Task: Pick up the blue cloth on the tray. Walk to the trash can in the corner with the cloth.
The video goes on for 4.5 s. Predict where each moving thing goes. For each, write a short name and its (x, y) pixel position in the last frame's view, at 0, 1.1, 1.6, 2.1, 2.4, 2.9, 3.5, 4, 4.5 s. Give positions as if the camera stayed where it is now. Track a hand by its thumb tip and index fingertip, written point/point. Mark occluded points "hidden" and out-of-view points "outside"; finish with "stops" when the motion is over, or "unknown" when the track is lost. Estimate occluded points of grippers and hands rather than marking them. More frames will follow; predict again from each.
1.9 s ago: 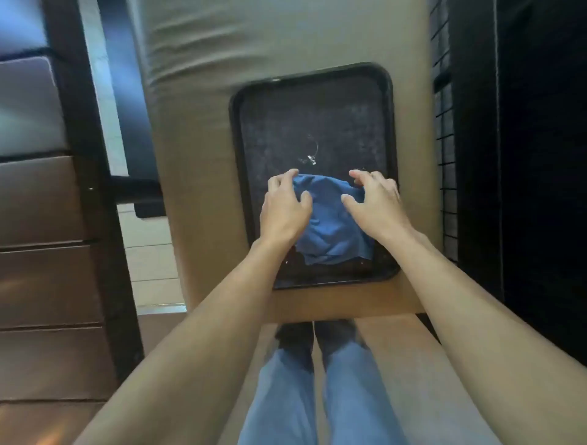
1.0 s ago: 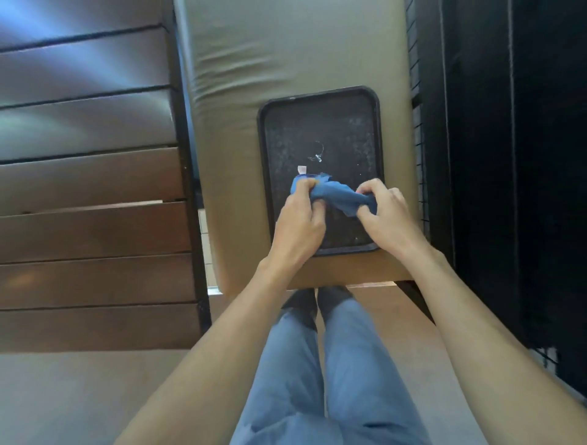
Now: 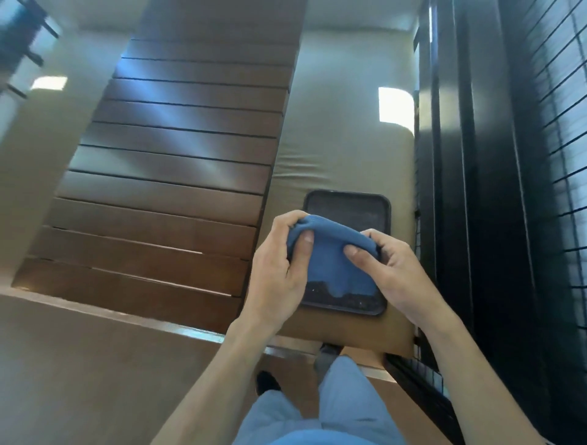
blue cloth: (330, 255) outside outside outside outside outside outside outside outside
left hand: (307, 232)/(310, 218) outside outside outside outside outside outside outside outside
right hand: (347, 247)/(343, 249) outside outside outside outside outside outside outside outside

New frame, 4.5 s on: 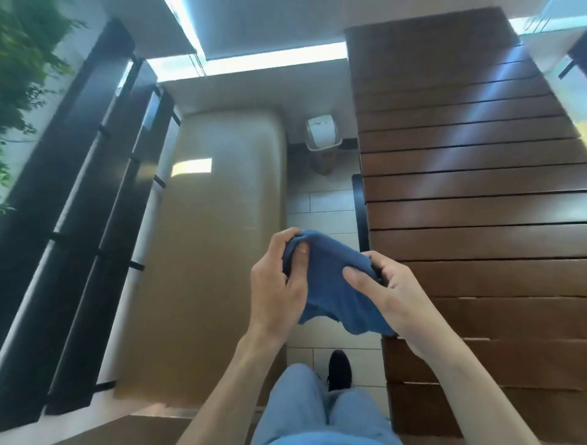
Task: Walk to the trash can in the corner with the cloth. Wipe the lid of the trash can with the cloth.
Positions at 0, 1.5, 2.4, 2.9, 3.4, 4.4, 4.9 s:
blue cloth: (330, 280) (305, 56) (323, 20) (334, 27) (328, 63) (319, 98) (308, 106)
left hand: (302, 244)/(307, 233) (288, 41)/(291, 34) (314, 9)/(317, 5) (328, 18)/(332, 18) (327, 56)/(330, 55) (320, 89)/(323, 84) (309, 100)/(314, 93)
right hand: (345, 268)/(342, 267) (314, 49)/(311, 52) (332, 19)/(328, 20) (341, 25)/(340, 31) (334, 63)/(332, 64) (325, 89)/(322, 90) (324, 106)/(320, 101)

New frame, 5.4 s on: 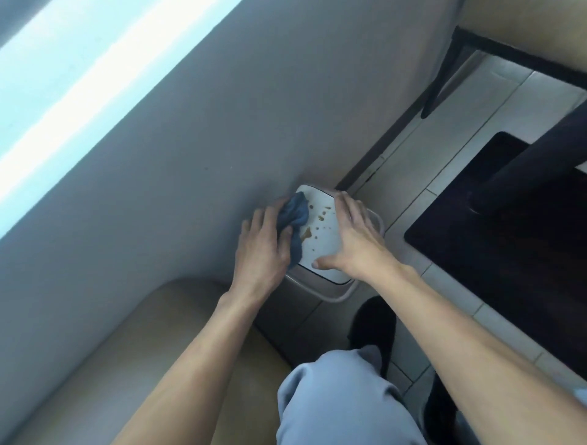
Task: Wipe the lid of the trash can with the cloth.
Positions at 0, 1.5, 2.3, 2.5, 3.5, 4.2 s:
blue cloth: (293, 222) (306, 214) (295, 206) (305, 191) (301, 212) (294, 197)
left hand: (285, 230)/(284, 200) (297, 224)/(311, 203) (283, 218)/(291, 190) (303, 200)/(315, 174) (312, 233)/(325, 211) (307, 204)/(305, 182)
right hand: (312, 267)/(339, 191) (308, 267)/(340, 195) (309, 265)/(341, 195) (309, 261)/(344, 193) (317, 255)/(350, 189) (306, 263)/(342, 198)

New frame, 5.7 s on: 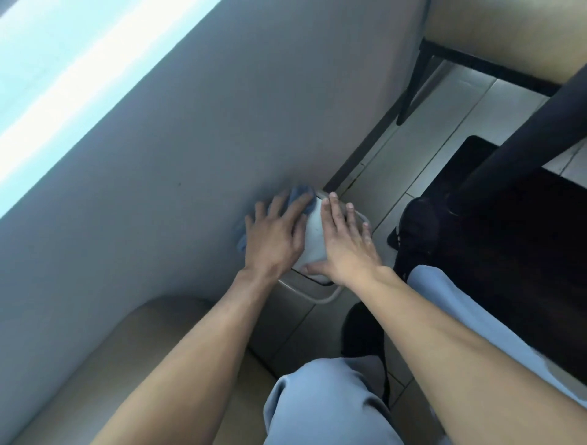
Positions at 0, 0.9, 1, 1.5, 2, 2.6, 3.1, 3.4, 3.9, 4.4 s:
blue cloth: (286, 207) (284, 219) (288, 222) (283, 214) (280, 205) (287, 220) (288, 220) (281, 204) (276, 217) (285, 217)
left hand: (302, 217)/(306, 195) (299, 234)/(304, 212) (291, 238)/(297, 217) (290, 228)/(288, 204) (296, 214)/(289, 189) (303, 240)/(312, 217) (299, 243)/(305, 218) (301, 211)/(300, 187) (303, 232)/(307, 208) (302, 235)/(307, 213)

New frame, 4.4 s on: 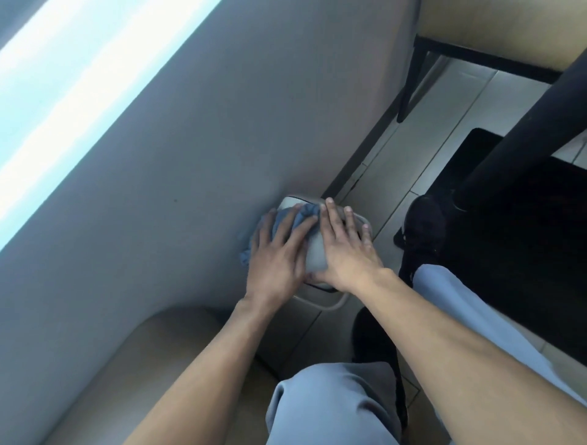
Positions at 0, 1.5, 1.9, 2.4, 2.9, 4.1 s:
blue cloth: (284, 224) (282, 214) (280, 213) (281, 210) (282, 207) (288, 224)
left hand: (302, 241)/(306, 219) (292, 225)/(289, 200) (289, 224)/(285, 201) (290, 220)/(286, 197) (295, 217)/(290, 192) (302, 245)/(305, 217)

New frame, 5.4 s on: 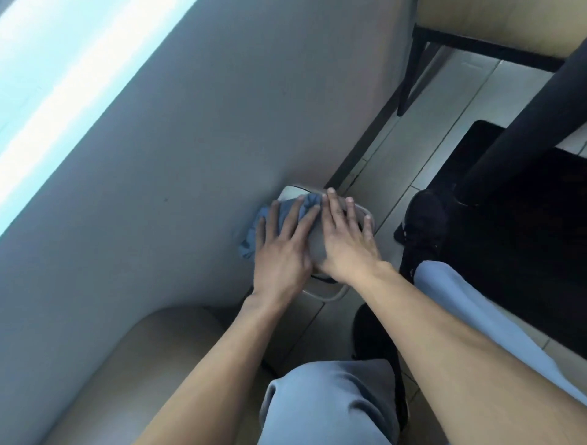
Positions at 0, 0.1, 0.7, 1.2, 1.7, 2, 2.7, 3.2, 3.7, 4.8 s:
blue cloth: (279, 218) (282, 223) (284, 219) (284, 216) (282, 215) (276, 226) (278, 211) (279, 205) (275, 208) (278, 203)
left hand: (301, 241)/(311, 208) (294, 244)/(299, 216) (291, 239)/(289, 210) (288, 234)/(288, 206) (287, 233)/(288, 207) (299, 249)/(305, 219) (283, 229)/(283, 203) (288, 219)/(284, 191) (286, 220)/(282, 192) (296, 206)/(290, 183)
right hand: (308, 260)/(327, 194) (301, 266)/(326, 194) (300, 267)/(324, 196) (300, 270)/(324, 198) (301, 270)/(323, 199) (311, 263)/(324, 198) (299, 270)/(323, 198) stops

